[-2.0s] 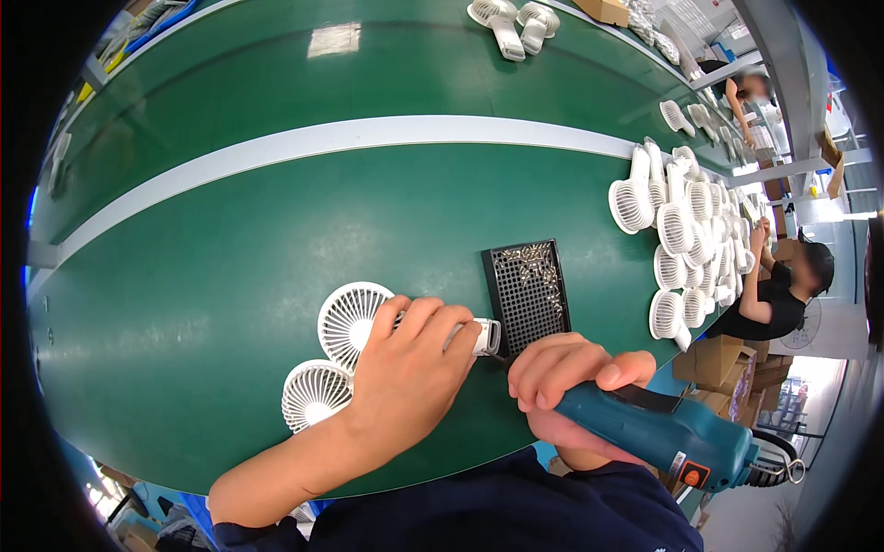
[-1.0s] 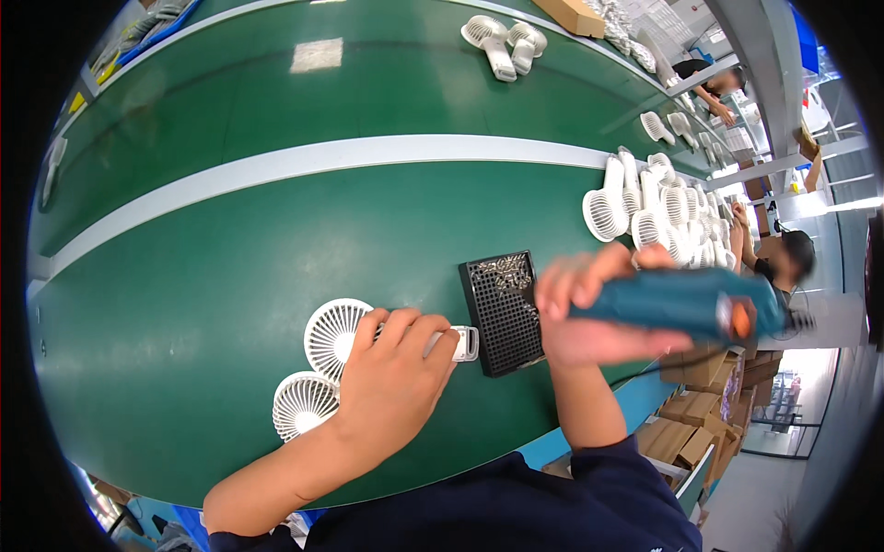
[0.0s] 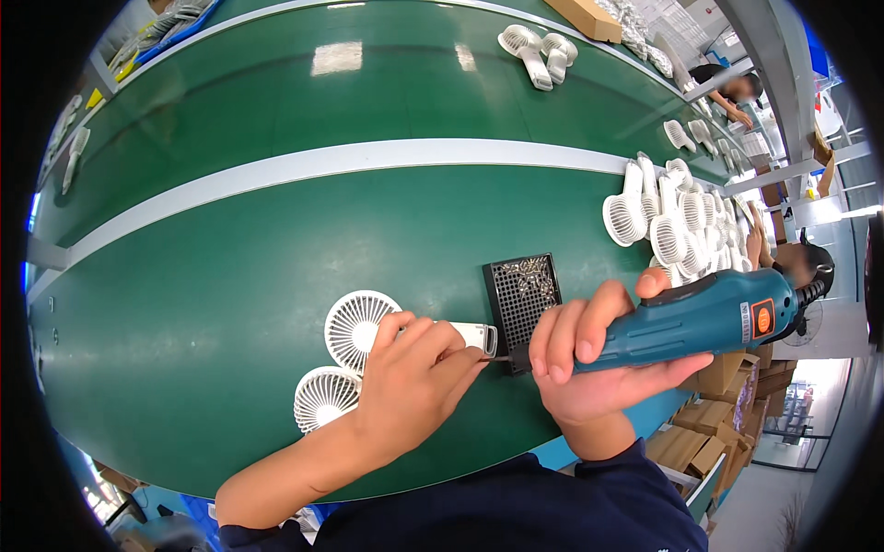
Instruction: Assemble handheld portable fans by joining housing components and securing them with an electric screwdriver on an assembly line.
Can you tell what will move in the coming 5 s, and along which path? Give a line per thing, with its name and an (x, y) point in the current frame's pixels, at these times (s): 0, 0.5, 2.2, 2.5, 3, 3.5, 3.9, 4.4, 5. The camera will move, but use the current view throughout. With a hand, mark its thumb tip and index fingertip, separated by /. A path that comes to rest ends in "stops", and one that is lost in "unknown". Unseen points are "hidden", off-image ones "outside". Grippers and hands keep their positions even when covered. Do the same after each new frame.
left hand: (474, 368)/(474, 354) (426, 356)/(436, 309) (455, 325)/(458, 308) (487, 361)/(482, 338) (487, 384)/(479, 375) (488, 389)/(474, 379) (486, 379)/(494, 352) (458, 340)/(479, 334) (461, 331)/(472, 334)
right hand: (717, 363)/(653, 272) (677, 419)/(613, 338) (690, 316)/(639, 214) (741, 396)/(708, 304) (722, 358)/(627, 301) (726, 341)/(651, 293) (693, 430)/(633, 354) (617, 499)/(557, 431) (660, 458)/(608, 394)

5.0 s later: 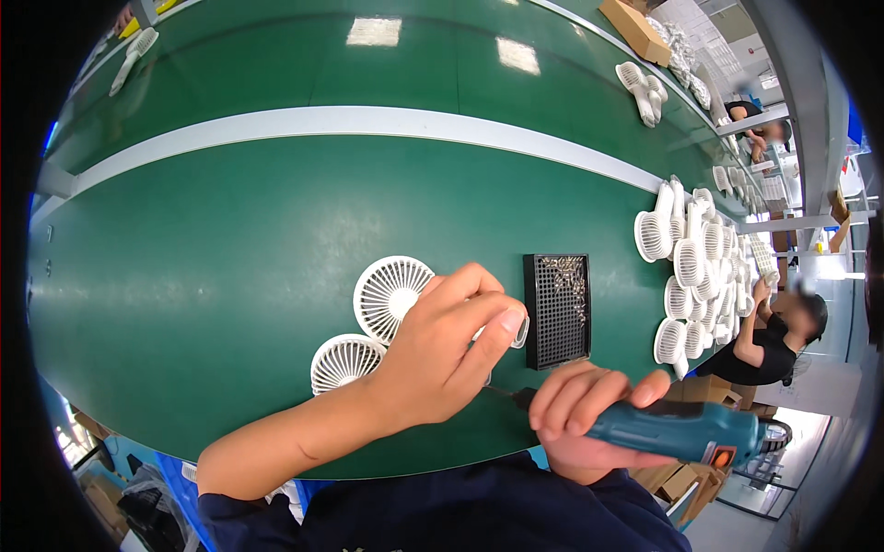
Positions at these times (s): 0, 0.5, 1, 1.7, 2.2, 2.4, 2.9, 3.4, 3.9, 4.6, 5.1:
white handheld fan: (430, 309) (383, 291) (384, 242) (500, 1) stops
white handheld fan: (378, 368) (378, 368) (409, 309) (640, 74) stops
white handheld fan: (135, 55) (135, 55) (135, 55) (157, 28) (170, 60) (290, 225) (370, 320) (370, 320) (370, 320) (398, 311) (437, 303)
white handheld fan: hidden hidden hidden hidden hidden hidden hidden (254, 520) (273, 379) (382, 388) (447, 368)
left hand: (511, 314)/(514, 320) (390, 323)/(415, 281) (417, 347)/(401, 282) (181, 64)/(162, 43) (159, 124)/(166, 107) (312, 310)/(306, 289) (282, 464)/(253, 460) (260, 519)/(243, 534) (279, 382)/(220, 355) (404, 411)/(424, 318) (454, 384)/(446, 290)
right hand: (676, 459)/(644, 392) (683, 417)/(657, 356) (666, 385)/(643, 334) (648, 378)/(609, 324) (639, 383)/(596, 335) (661, 368)/(631, 329) (689, 338)/(645, 312) (664, 349)/(618, 322) (655, 362)/(612, 335) (720, 397)/(704, 336) (701, 345)/(681, 260)

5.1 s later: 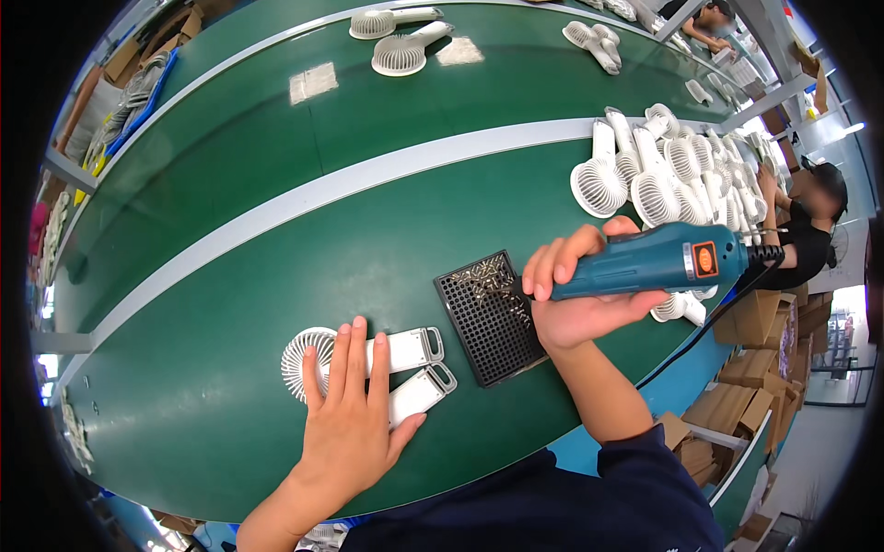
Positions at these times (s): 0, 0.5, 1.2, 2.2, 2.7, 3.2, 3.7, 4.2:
white handheld fan: (387, 410) (339, 424) (337, 423) (369, 420) stops
left hand: (417, 418)/(371, 340) (456, 385)/(458, 345) (456, 398)/(448, 383) (406, 348)/(428, 303) (409, 349)/(433, 304) (415, 350)/(428, 315) (457, 375)/(447, 364) (458, 377)/(450, 368)
right hand: (675, 308)/(610, 214) (715, 354)/(653, 266) (704, 365)/(595, 304) (604, 391)/(487, 281) (666, 381)/(561, 268) (660, 296)/(573, 206) (698, 398)/(602, 313) (701, 353)/(621, 273)

